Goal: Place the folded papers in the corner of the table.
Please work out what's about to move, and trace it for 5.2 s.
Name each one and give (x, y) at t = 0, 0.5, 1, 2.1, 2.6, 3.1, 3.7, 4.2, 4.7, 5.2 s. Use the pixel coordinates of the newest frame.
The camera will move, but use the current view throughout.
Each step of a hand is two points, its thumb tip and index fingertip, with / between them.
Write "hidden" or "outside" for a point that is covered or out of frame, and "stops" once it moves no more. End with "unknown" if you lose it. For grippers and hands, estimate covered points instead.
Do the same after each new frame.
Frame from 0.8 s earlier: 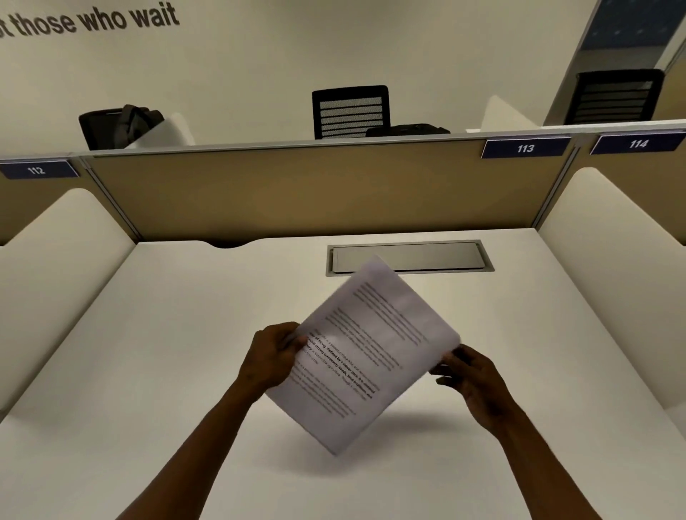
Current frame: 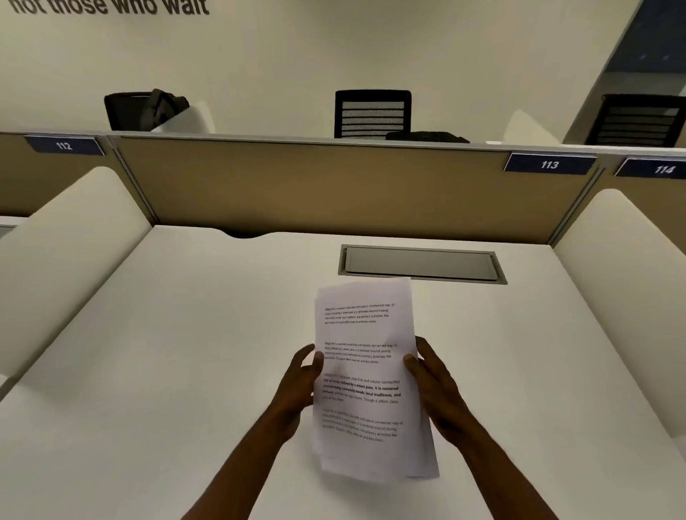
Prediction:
stack of printed white papers: (367, 378) (358, 434) (353, 353) (349, 359) (356, 355) (302, 327) (190, 272) (158, 256) stops
left hand: (323, 351)/(321, 344) (329, 419)/(307, 395) (313, 356)/(307, 327) (324, 367)/(289, 334) (312, 351)/(294, 318) (255, 325)/(246, 300) (142, 270)/(149, 248) (124, 249)/(129, 233) (131, 252)/(130, 245) (142, 251)/(128, 244)
right hand: (404, 356)/(398, 338) (398, 420)/(391, 396) (394, 356)/(391, 337) (375, 377)/(381, 362) (383, 365)/(388, 351) (334, 325)/(337, 306) (218, 273)/(225, 259) (183, 254)/(195, 248) (173, 257)/(190, 250) (174, 261)/(183, 258)

